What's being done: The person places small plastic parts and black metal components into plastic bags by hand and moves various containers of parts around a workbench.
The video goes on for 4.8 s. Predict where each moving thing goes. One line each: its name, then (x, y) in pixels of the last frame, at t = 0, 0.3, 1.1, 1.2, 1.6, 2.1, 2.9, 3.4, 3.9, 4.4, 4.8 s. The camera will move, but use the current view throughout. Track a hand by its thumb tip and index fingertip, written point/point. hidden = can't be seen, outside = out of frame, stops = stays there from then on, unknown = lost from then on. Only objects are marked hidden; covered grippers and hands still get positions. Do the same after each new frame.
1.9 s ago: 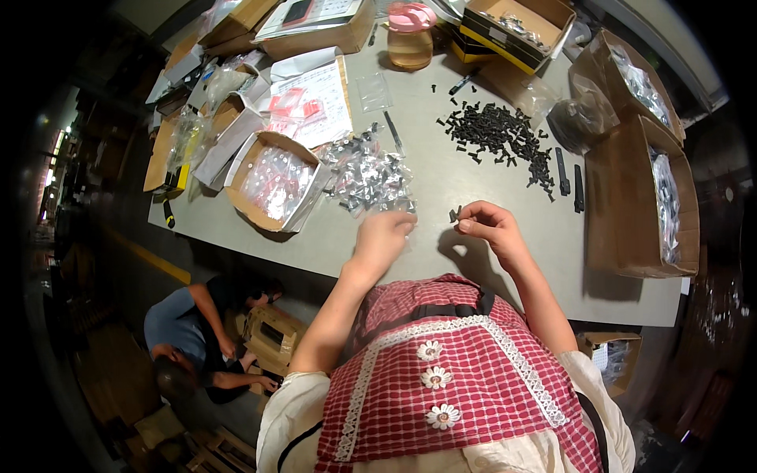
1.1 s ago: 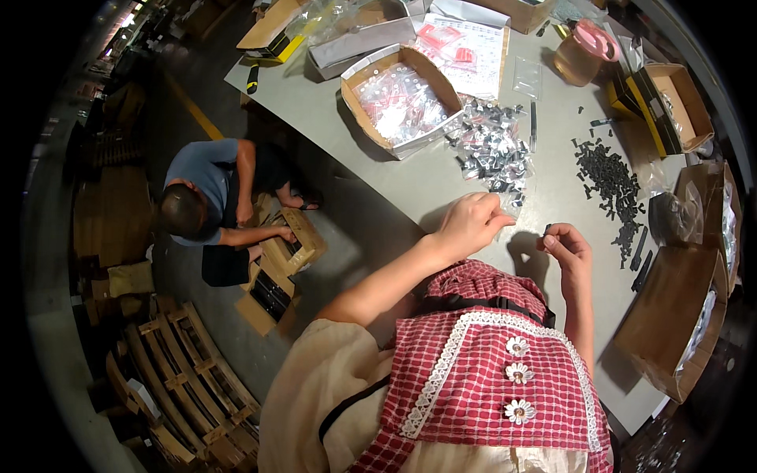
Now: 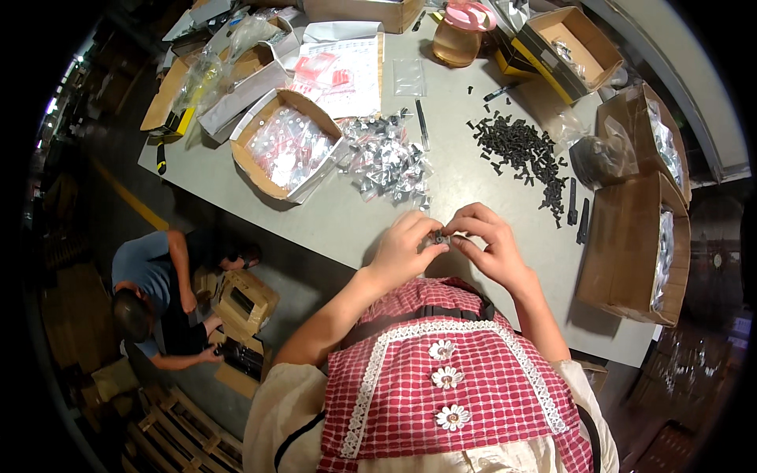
small clear zip bag: (435, 239) (439, 236) (449, 225) (450, 223) (434, 232) (424, 206) stops
few black screws: (444, 236) (441, 236) (448, 227) (449, 224) (437, 215) (422, 205) (422, 205) (422, 205) (422, 205) hidden hidden
small clear zip bag: hidden hidden hidden hidden hidden hidden hidden (309, 155) (368, 198) (391, 222) (396, 225)
left hand: (442, 246)/(439, 229) (447, 248)/(446, 228) (435, 232)/(437, 226) (437, 228)/(439, 219) (438, 226)/(439, 222) (374, 169)/(379, 165) (295, 144)/(290, 139) (316, 148)/(319, 140) (372, 193)/(377, 188) (387, 208)/(390, 202) (399, 216)/(395, 217)
right hand: (459, 244)/(449, 231) (457, 244)/(455, 235) (469, 232)/(470, 226) (468, 231)/(469, 223) (453, 236)/(454, 226) (462, 221)/(464, 230) (482, 224)/(486, 220) (475, 218)/(480, 219) (482, 224)/(484, 222) (485, 227)/(487, 221) (498, 217)/(494, 219)

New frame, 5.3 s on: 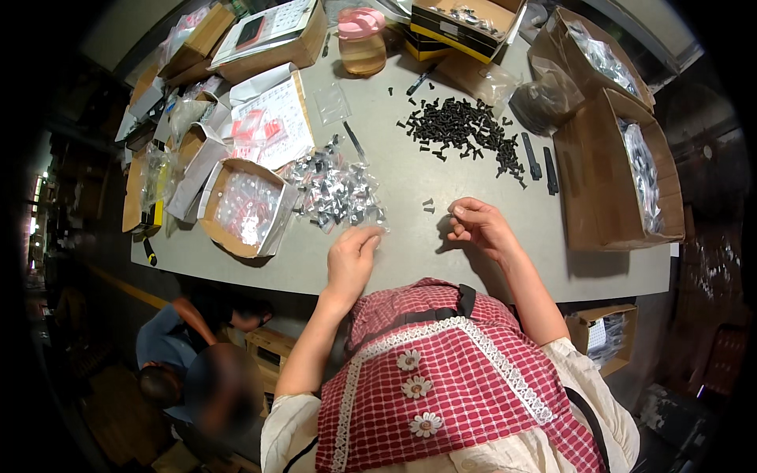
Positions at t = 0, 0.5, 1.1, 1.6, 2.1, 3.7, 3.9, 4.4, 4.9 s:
small clear zip bag: (378, 234) (383, 242) (393, 247) (415, 244) (418, 245) (423, 240) (415, 234) (405, 237) (383, 221)
few black screws: (452, 214) (443, 216) (439, 222) (425, 233) (419, 244) (424, 244) (417, 239) (399, 227) (383, 216)
left hand: (377, 237)/(376, 236) (387, 241)/(385, 238) (396, 244)/(385, 245) (410, 248)/(406, 240) (415, 253)/(416, 240) (409, 232)/(408, 231) (406, 234)/(404, 236) (389, 235)/(387, 233) (270, 194)/(255, 200)
right hand: (457, 209)/(451, 211) (450, 213)/(441, 213) (443, 220)/(438, 218) (429, 230)/(424, 232) (425, 234)/(417, 223) (425, 233)/(427, 225) (418, 235)/(419, 230) (410, 241)/(415, 236) (428, 195)/(432, 185)

